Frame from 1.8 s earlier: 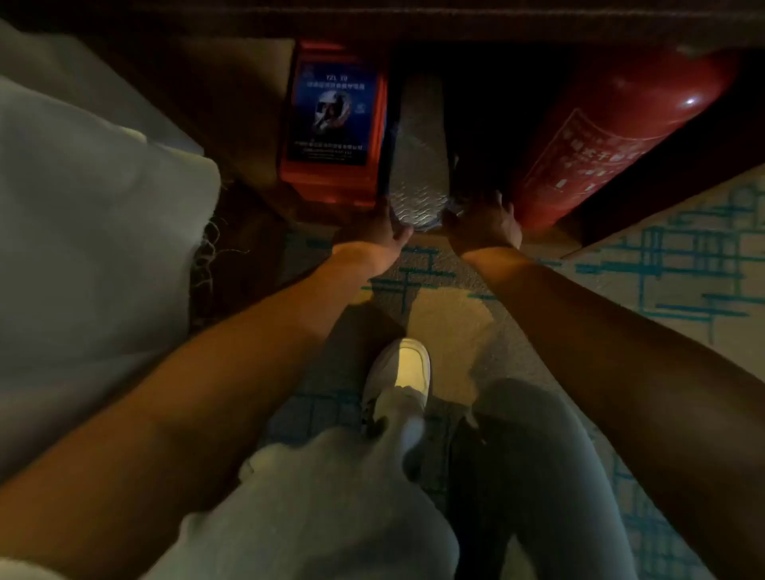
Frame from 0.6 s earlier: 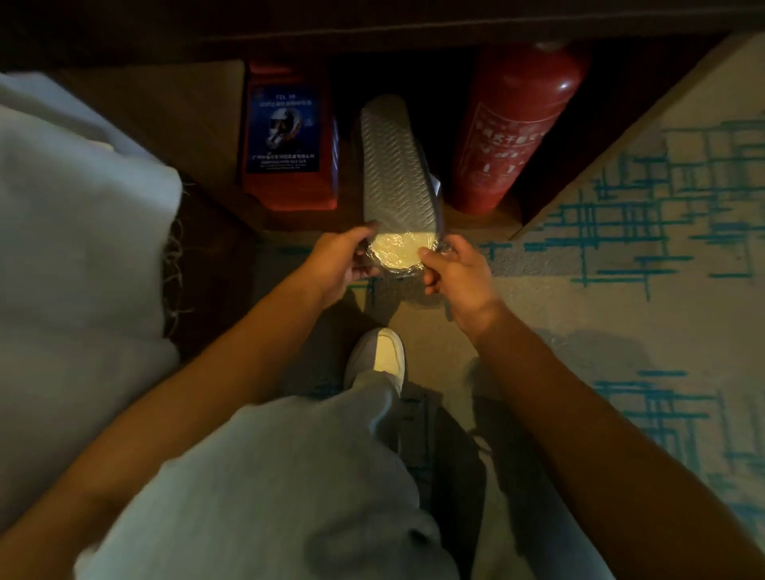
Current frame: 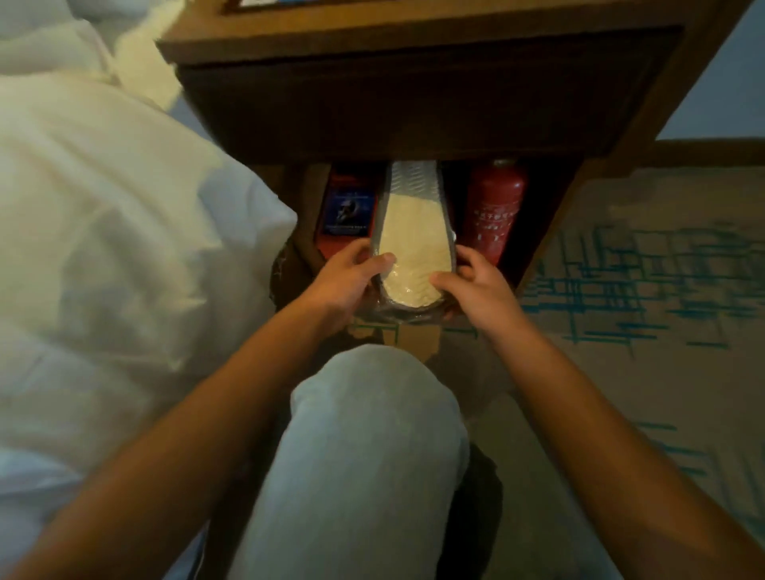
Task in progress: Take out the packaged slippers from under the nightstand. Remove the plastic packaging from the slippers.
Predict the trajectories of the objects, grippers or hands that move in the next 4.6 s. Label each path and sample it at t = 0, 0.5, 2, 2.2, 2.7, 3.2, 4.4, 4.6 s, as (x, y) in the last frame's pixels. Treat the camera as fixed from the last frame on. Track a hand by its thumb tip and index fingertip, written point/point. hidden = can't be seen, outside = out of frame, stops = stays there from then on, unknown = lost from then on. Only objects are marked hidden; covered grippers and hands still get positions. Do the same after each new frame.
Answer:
white slipper with grey trim: (415, 233) (362, 257) (253, 340) (289, 391) (390, 562) hidden hidden hidden
white slipper with grey trim: hidden hidden (254, 392) (292, 435) outside outside outside outside
clear plastic wrapper: (414, 243) (363, 266) (263, 373) (302, 431) outside outside outside outside
left hand: (392, 259)/(395, 252) (345, 285)/(348, 272) (175, 340)/(249, 326) (170, 405)/(298, 432) outside/(358, 522) outside outside outside
right hand: (431, 275)/(449, 245) (392, 299)/(405, 256) (223, 318)/(214, 333) (301, 339)/(294, 373) (523, 504)/outside outside/(332, 532) outside (469, 575)/(430, 553)

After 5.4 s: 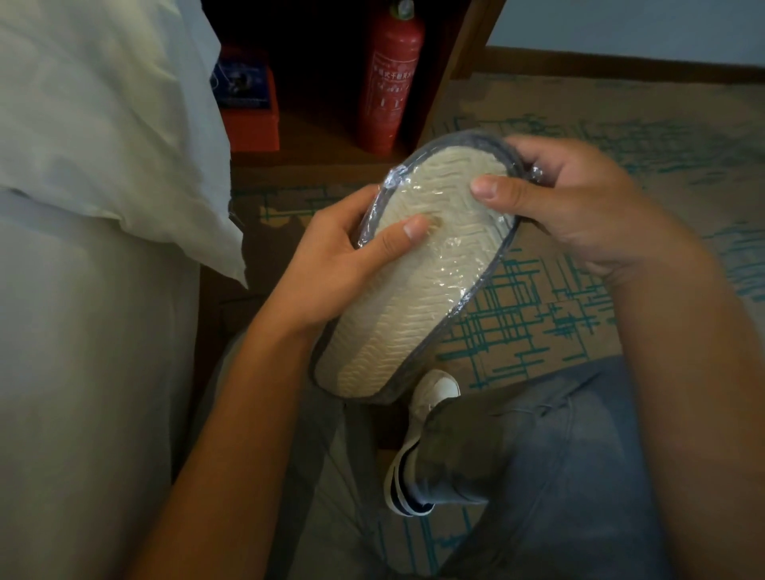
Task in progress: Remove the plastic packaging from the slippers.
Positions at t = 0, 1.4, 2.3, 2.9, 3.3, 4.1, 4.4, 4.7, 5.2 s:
white slipper with grey trim: (418, 269) (381, 259) (433, 255) (434, 219) (428, 223) (507, 164) (510, 191) (424, 221) (449, 206)
clear plastic wrapper: (421, 269) (391, 292) (428, 298) (399, 290) (377, 312) (329, 300) (322, 273) (332, 264) (364, 250)
left hand: (428, 224)/(421, 200) (344, 169)/(348, 183) (427, 219)/(423, 195) (405, 237)/(408, 210) (392, 252)/(399, 225) (349, 241)/(363, 226) (317, 200)/(328, 183) (352, 180)/(360, 170) (358, 158)/(385, 148)
right hand: (476, 186)/(456, 167) (397, 245)/(397, 240) (464, 166)/(451, 155) (518, 121)/(499, 133) (468, 175)/(458, 172) (572, 113)/(558, 121) (564, 104)/(531, 113) (459, 192)/(439, 181) (492, 152)/(465, 148)

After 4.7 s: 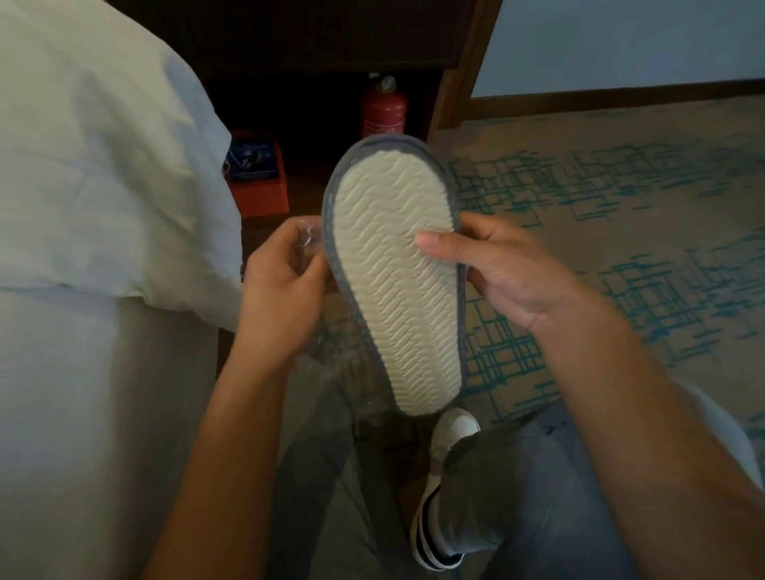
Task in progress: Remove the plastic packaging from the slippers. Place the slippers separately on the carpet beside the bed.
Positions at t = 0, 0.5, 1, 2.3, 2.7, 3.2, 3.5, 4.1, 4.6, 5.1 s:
white slipper with grey trim: (400, 273) (423, 257) (415, 274) (303, 247) (326, 268) (308, 285) (303, 290) (320, 263) (375, 308) (525, 368)
clear plastic wrapper: (325, 317) (352, 302) (355, 331) (428, 245) (405, 303) (377, 260) (373, 270) hidden hidden hidden
left hand: (337, 243)/(344, 233) (337, 227)/(363, 213) (388, 266)/(394, 244) (273, 241)/(281, 232) (299, 257)/(306, 249) (283, 277)/(289, 266) (278, 282)/(284, 272) (284, 255)/(302, 248) (334, 274)/(372, 271) (554, 384)/(526, 330)
right hand: (426, 246)/(411, 237) (453, 209)/(431, 206) (434, 204)/(423, 213) (426, 201)/(429, 204) (418, 285)/(424, 273) (390, 254)/(393, 254) (384, 270)/(384, 272) (353, 259)/(346, 254) (402, 284)/(424, 285) (539, 359)/(515, 329)

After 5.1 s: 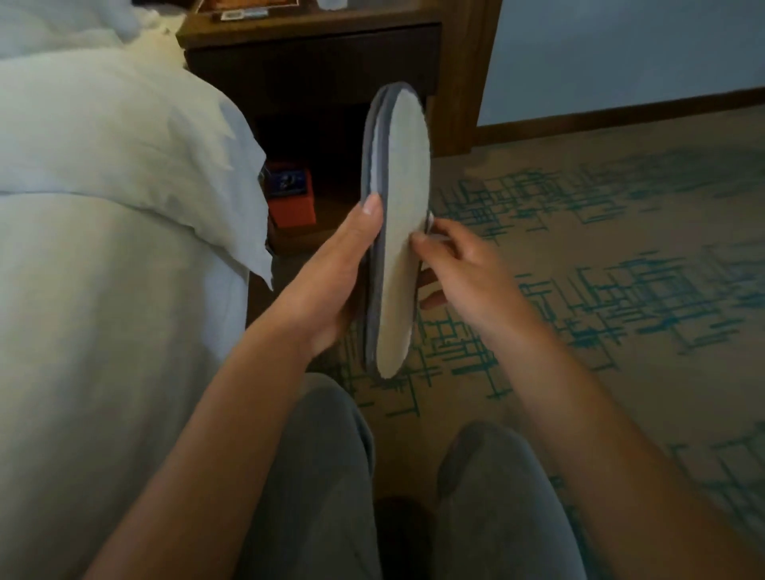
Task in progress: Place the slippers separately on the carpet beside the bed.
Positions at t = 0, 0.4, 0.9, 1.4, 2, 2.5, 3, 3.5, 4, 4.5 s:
white slipper with grey trim: (375, 227) (354, 216) (346, 248) (365, 290) (338, 318) (340, 331) (361, 321) (382, 328) (390, 361) (384, 348)
white slipper with grey trim: (402, 233) (383, 233) (372, 263) (398, 307) (422, 347) (403, 348) (398, 341) (385, 377) (339, 358) (337, 399)
left hand: (377, 202)/(404, 212) (394, 210)/(383, 199) (371, 256)/(379, 239) (401, 319)/(391, 274) (342, 310)/(338, 303) (335, 309)/(325, 270) (378, 348)/(385, 333) (364, 374)/(371, 370) (314, 361)/(311, 361) (318, 395)/(327, 376)
right hand: (413, 230)/(411, 225) (385, 251)/(402, 198) (363, 296)/(387, 228) (388, 335)/(398, 281) (420, 339)/(426, 341) (425, 340)/(417, 333) (422, 330)/(414, 330) (434, 305)/(424, 316) (425, 346)/(428, 351) (422, 356)/(425, 363)

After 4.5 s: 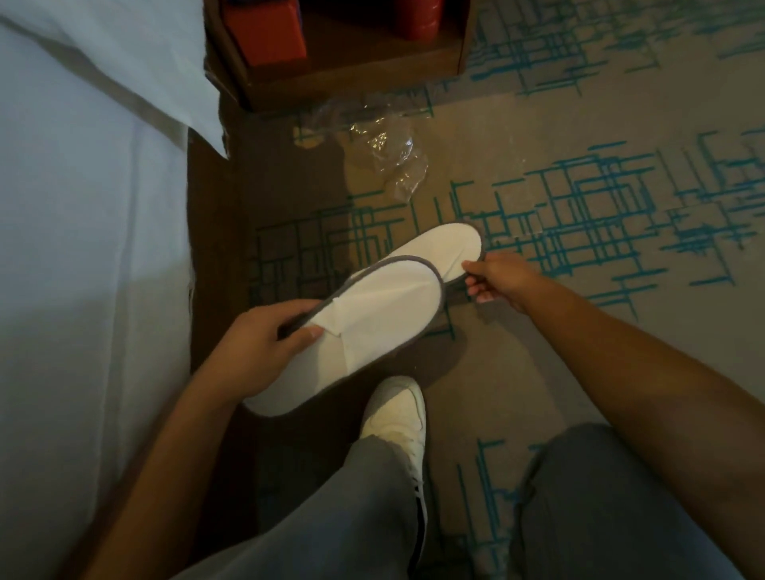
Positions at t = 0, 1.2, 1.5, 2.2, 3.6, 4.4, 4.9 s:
white slipper with grey trim: (412, 254) (391, 287) (398, 282) (390, 287) (382, 289) (381, 286) (387, 299)
white slipper with grey trim: (347, 335) (383, 350) (397, 337) (393, 350) (393, 343) (396, 340) (398, 350)
left hand: (318, 330)/(331, 302) (365, 341)/(373, 319) (376, 326)/(383, 308) (360, 396)/(348, 341) (349, 364)/(328, 319) (345, 365)/(329, 322) (346, 377)/(333, 328)
right hand: (467, 265)/(471, 276) (445, 274)/(463, 262) (446, 268)/(460, 263) (452, 282)/(455, 285) (452, 317)/(466, 312) (434, 279)/(444, 273) (446, 296)/(456, 297)

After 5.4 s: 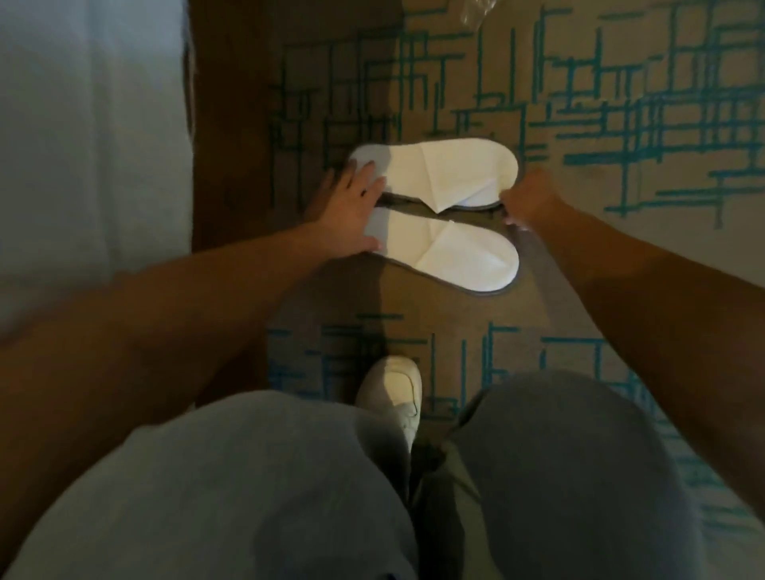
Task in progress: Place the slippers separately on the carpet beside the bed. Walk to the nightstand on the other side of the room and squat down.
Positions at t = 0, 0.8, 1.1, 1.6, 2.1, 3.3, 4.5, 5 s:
white slipper with grey trim: (433, 173) (440, 174) (440, 174) (447, 173) (433, 200) (430, 192) stops
white slipper with grey trim: (430, 248) (422, 266) (430, 258) (444, 256) (426, 276) (458, 354) stops
left hand: (385, 244)/(383, 176) (386, 264)/(375, 217) (380, 216)/(370, 173) (415, 194)/(430, 140) (400, 223)/(410, 175) (406, 214)/(389, 175) unknown
right hand: (504, 198)/(507, 198) (488, 233)/(512, 204) (498, 231)/(522, 215) (503, 227)/(518, 213) (489, 252)/(508, 239) (493, 243)/(502, 219) unknown

